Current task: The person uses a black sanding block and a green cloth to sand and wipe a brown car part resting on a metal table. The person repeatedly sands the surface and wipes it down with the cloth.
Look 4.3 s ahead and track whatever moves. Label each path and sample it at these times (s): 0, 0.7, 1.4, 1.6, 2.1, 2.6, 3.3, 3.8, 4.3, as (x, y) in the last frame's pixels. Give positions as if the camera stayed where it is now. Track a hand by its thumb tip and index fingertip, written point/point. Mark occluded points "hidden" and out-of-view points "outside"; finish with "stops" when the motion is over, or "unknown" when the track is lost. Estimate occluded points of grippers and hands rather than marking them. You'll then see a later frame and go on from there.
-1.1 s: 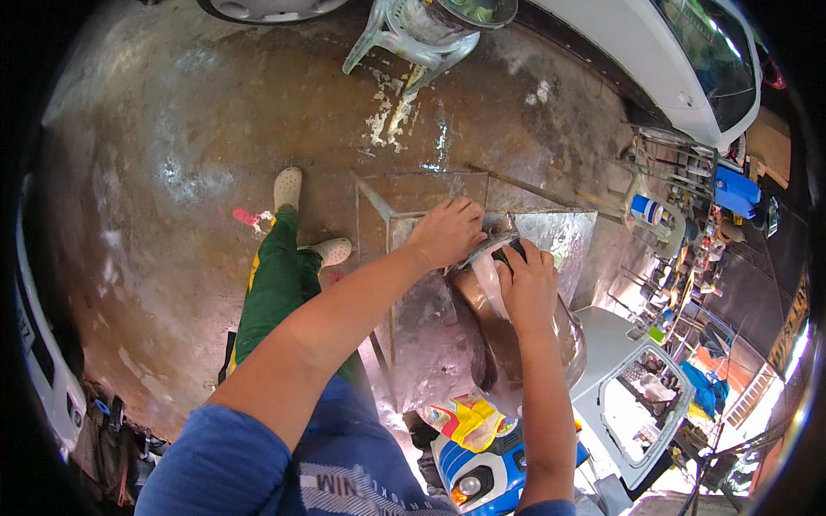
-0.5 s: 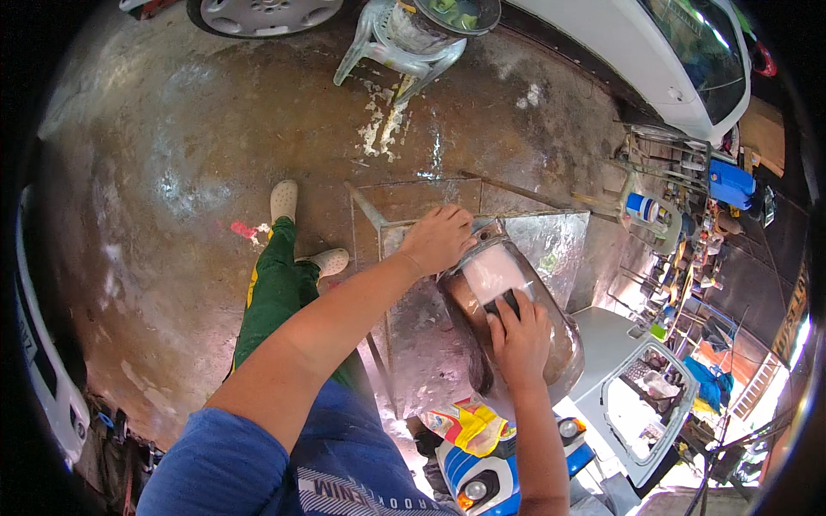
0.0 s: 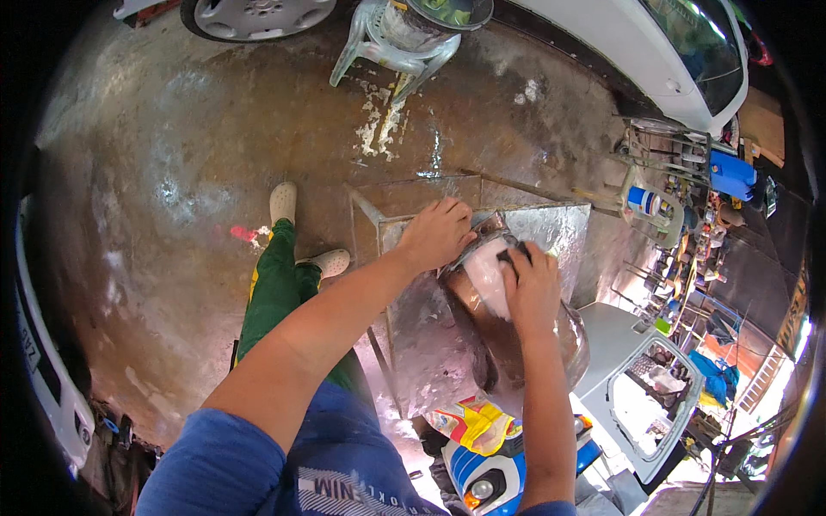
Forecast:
black sanding block: (515, 255) (564, 351) (559, 349) (559, 347) (554, 335) (477, 336) (467, 297) (411, 172) (402, 24)
green cloth: (447, 10) (447, 10) (447, 10) (447, 10) (447, 10) (447, 10) (447, 10) (430, 24) (418, 12)
left hand: (472, 238)/(463, 228) (519, 277)/(529, 242) (478, 319)/(489, 272) (454, 330)/(465, 285) (452, 275)/(447, 239) (384, 287)/(390, 266) (405, 209)/(410, 177) (399, 34)/(399, 33) (384, 6)/(393, 7)
right hand: (503, 276)/(510, 256) (594, 348)/(587, 332) (588, 351)/(590, 334) (587, 349)/(588, 331) (580, 335)/(581, 319) (495, 330)/(503, 310) (464, 293)/(482, 275) (404, 159)/(425, 173) (434, 12)/(417, 19)

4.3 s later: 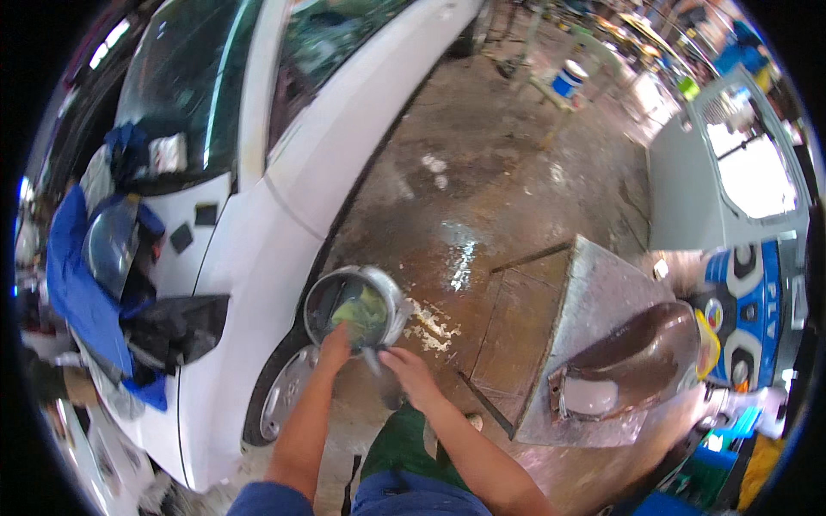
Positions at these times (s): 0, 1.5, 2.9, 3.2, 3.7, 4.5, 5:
left hand: (344, 335)/(345, 324) (508, 410)/(514, 407) (529, 421)/(520, 417) (554, 428)/(550, 427) (555, 439)/(559, 435) (549, 445)/(569, 429) (566, 426)/(570, 425)
right hand: (381, 354)/(379, 353) (455, 483)/(448, 475) (677, 413)/(685, 403) (721, 332)/(720, 333) (725, 331)/(716, 345) (731, 358)/(731, 359) (715, 339)/(713, 341)

